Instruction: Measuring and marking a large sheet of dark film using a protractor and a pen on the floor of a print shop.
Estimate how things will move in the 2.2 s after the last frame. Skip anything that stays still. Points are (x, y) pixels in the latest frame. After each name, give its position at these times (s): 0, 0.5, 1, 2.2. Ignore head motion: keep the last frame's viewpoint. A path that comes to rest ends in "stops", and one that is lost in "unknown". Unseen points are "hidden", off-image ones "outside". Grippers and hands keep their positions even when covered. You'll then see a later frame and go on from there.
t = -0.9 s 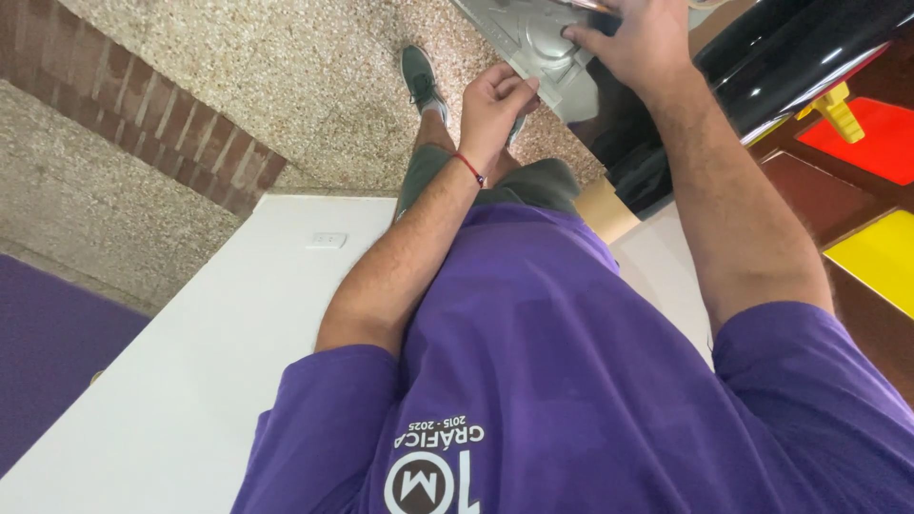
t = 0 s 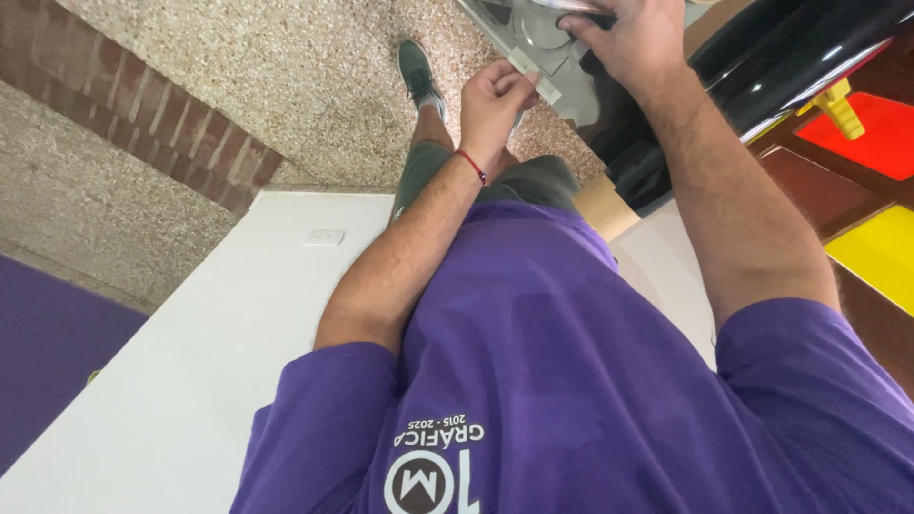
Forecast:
orange pen-like tool with metal tip: (574, 4) (577, 7) hidden (589, 142)

